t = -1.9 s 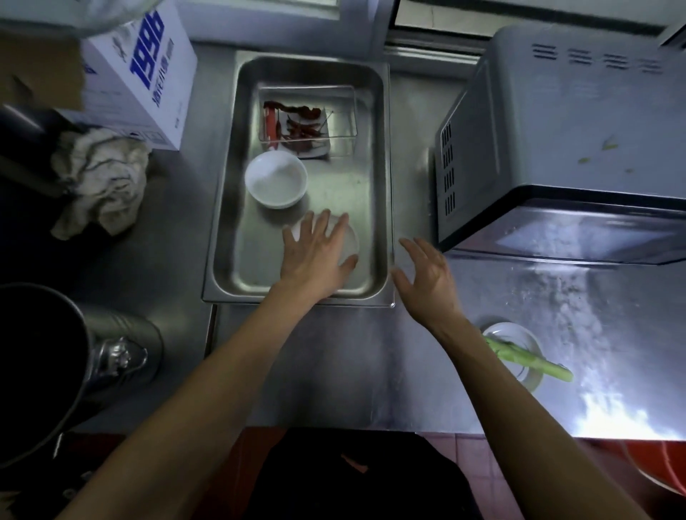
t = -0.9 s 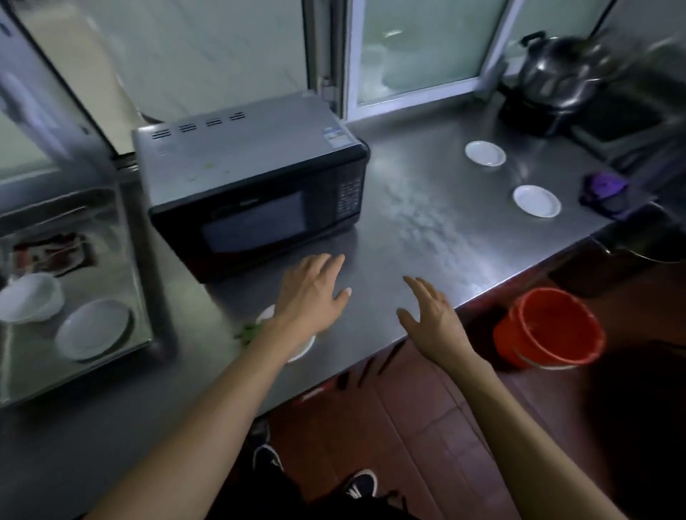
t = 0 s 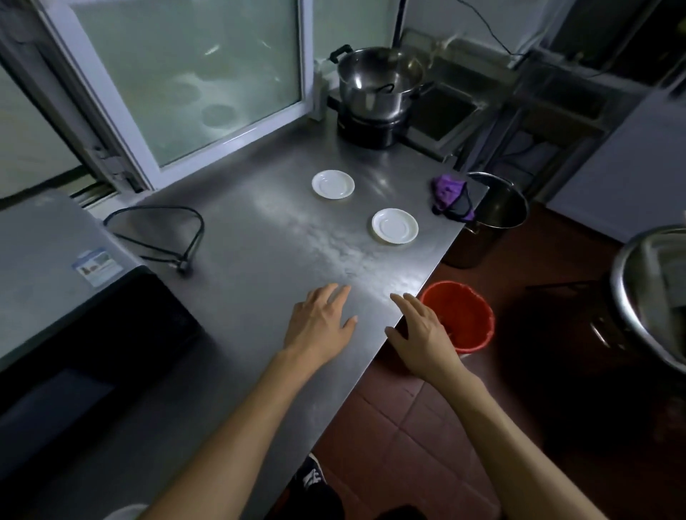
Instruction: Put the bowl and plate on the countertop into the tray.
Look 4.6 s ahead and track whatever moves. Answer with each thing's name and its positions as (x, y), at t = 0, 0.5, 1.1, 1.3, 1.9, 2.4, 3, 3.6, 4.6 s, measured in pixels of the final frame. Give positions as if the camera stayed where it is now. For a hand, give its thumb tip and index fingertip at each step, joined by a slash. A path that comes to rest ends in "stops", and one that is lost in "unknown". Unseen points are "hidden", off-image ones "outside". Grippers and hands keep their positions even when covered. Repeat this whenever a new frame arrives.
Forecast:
small white plate: (394, 226) (394, 226) (394, 226) (394, 226) (394, 226) (379, 205) (377, 188) (376, 190) (317, 232)
small white plate: (333, 184) (333, 184) (333, 184) (333, 184) (333, 184) (333, 184) (333, 184) (333, 189) (298, 270)
left hand: (354, 314)/(345, 282) (408, 266)/(398, 242) (394, 251)/(378, 235) (384, 243)/(369, 230) (373, 232)/(359, 225) (364, 211)/(352, 205) (358, 187)/(333, 172) (358, 190)/(334, 176) (330, 251)/(283, 249)
right hand: (389, 330)/(394, 295) (442, 278)/(444, 254) (421, 257)/(416, 234) (405, 250)/(400, 229) (388, 247)/(380, 213) (378, 223)/(367, 195) (373, 205)/(369, 177) (374, 209)/(368, 177) (328, 261)/(298, 230)

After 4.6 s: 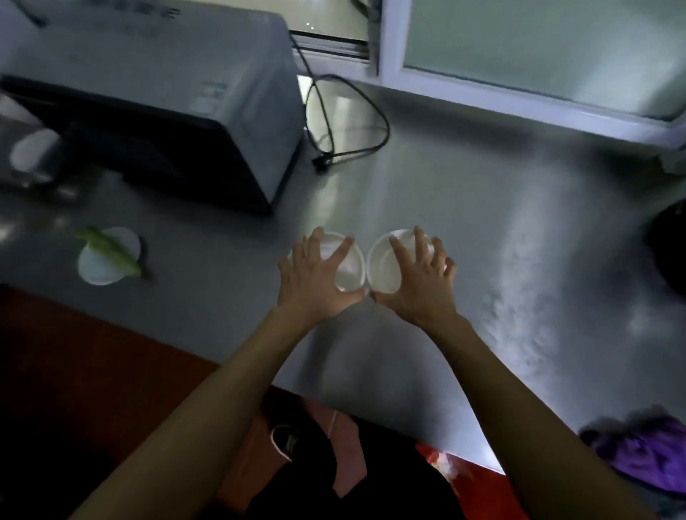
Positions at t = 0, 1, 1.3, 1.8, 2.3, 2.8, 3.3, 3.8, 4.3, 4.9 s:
small white plate: (402, 264) outside outside outside outside outside outside (24, 137) (34, 140) (11, 131)
small white plate: (333, 264) outside outside outside outside outside outside outside outside (6, 134)
left hand: (370, 291)/(349, 235) outside outside outside outside outside outside outside outside (10, 143)/(21, 113)
right hand: (369, 295)/(395, 240) outside outside outside outside outside outside outside/(28, 123) (8, 159)/(37, 129) (12, 130)/(26, 115)

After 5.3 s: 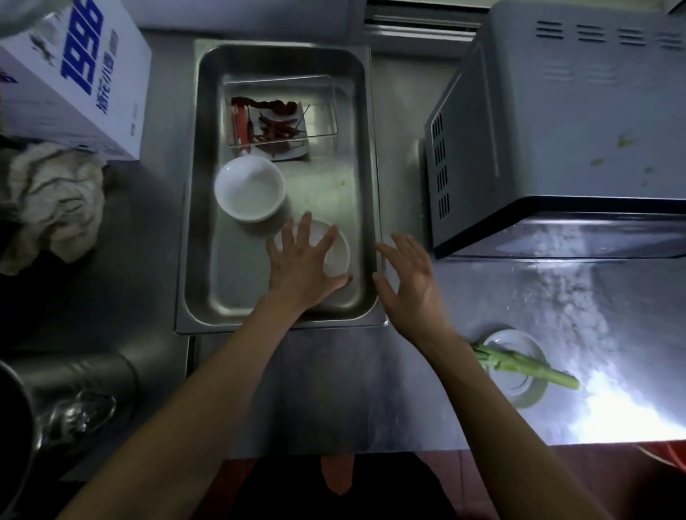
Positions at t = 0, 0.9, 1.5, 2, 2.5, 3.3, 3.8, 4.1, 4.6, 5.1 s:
small white plate: (511, 368) (511, 368) (511, 368) (511, 368) (511, 368) (513, 367) (507, 363) (507, 368) (491, 364) (379, 319)
green vegetable stalk: (523, 366) (523, 366) (523, 366) (523, 366) (507, 359) (581, 348) (591, 352) (595, 342) (585, 317) (465, 287)
left hand: (349, 279)/(332, 225) (367, 268)/(358, 220) (506, 377)/(508, 329) (522, 421)/(520, 381) (501, 390)/(498, 348) (554, 415)/(540, 346) (546, 407)/(535, 343) (555, 407)/(535, 342) (550, 398)/(521, 330) (431, 341)/(392, 278)
right hand: (380, 276)/(380, 245) (414, 312)/(424, 280) (541, 402)/(551, 370) (555, 410)/(549, 380) (533, 388)/(526, 364) (597, 369)/(595, 354) (609, 371)/(603, 354) (615, 363)/(608, 344) (605, 336)/(599, 319) (484, 307)/(476, 284)

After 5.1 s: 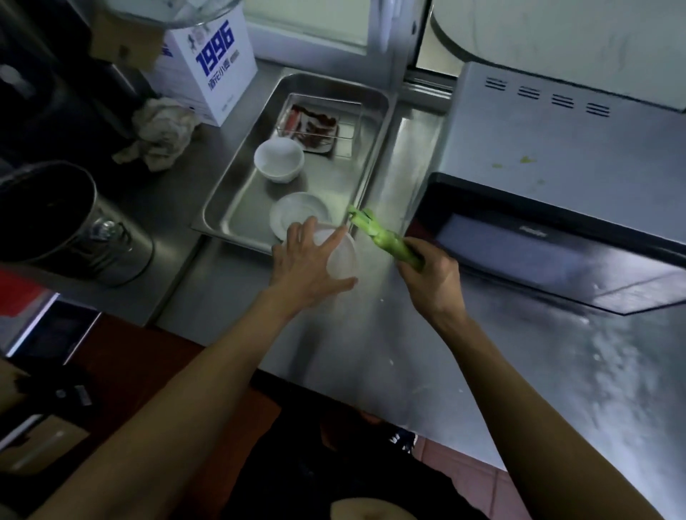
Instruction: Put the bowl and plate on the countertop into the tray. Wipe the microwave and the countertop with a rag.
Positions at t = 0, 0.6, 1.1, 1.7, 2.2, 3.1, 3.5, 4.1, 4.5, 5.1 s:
small white plate: (326, 256) (301, 216) (307, 220) (305, 220) (305, 220) (305, 220) (305, 220) (305, 220) (305, 220) hidden
green vegetable stalk: (390, 241) (340, 215) (346, 206) (336, 198) (298, 192) (292, 209) (304, 213) (304, 213) (304, 213) hidden
left hand: (356, 281)/(341, 223) (317, 240)/(310, 196) (325, 238)/(320, 198) (329, 236)/(318, 197) (283, 235)/(278, 206) (274, 224)/(271, 204) (289, 225)/(286, 201) (433, 335)/(445, 292) (616, 503)/(643, 457) outside
right hand: (402, 263)/(401, 243) (347, 231)/(349, 218) (353, 219)/(355, 207) (343, 209)/(345, 194) (306, 203)/(308, 187) (301, 218)/(302, 206) (317, 220)/(318, 207) (473, 366)/(488, 342) outside outside

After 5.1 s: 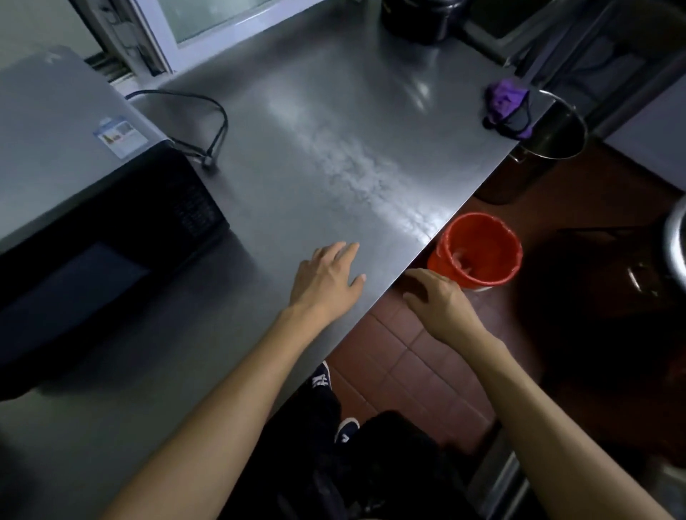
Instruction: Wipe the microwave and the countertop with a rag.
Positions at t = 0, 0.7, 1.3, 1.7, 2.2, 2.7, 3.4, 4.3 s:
purple and black rag: (508, 108) (508, 108) (508, 108) (508, 108) (511, 102) (511, 106) (504, 113) (410, 136)
left hand: (360, 272)/(351, 240) (522, 194)/(518, 166) (515, 146)/(504, 126) (507, 112)/(496, 98) (510, 116)/(499, 102) (488, 118)/(495, 100) (497, 125)/(494, 107) (415, 162)/(402, 135)
right hand: (410, 297)/(406, 272) (569, 221)/(566, 204) (559, 161)/(554, 145) (540, 126)/(532, 111) (515, 128)/(511, 97) (526, 118)/(516, 108) (522, 119)/(510, 105) (435, 142)/(418, 125)

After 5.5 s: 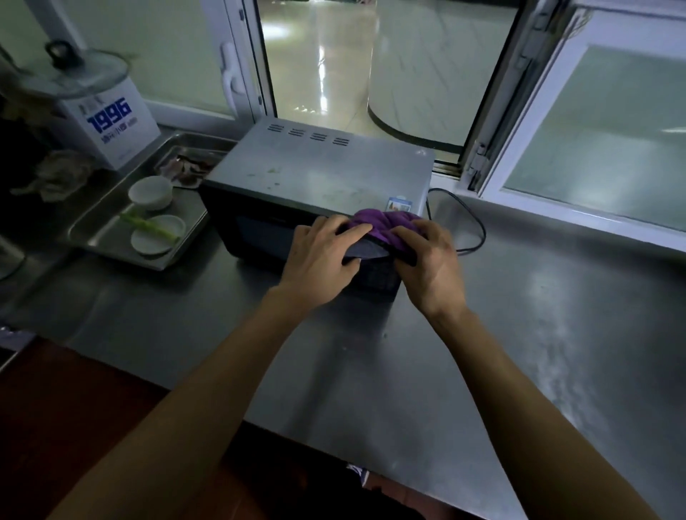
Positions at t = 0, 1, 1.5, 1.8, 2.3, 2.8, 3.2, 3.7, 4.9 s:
purple and black rag: (381, 234) (345, 189) (373, 189) (375, 190) (332, 179) (265, 170) (247, 164) (299, 174) (317, 169)
left hand: (351, 259)/(361, 225) (316, 208)/(323, 177) (324, 193)/(337, 174) (325, 197)/(335, 179) (275, 192)/(284, 175) (213, 182)/(218, 173) (195, 181)/(204, 181) (239, 189)/(244, 183) (243, 186)/(247, 186)
right hand: (399, 260)/(397, 233) (330, 191)/(360, 185) (359, 198)/(388, 180) (359, 197)/(383, 179) (311, 192)/(336, 169) (247, 179)/(275, 160) (228, 168)/(258, 152) (283, 179)/(312, 162) (300, 169)/(323, 155)

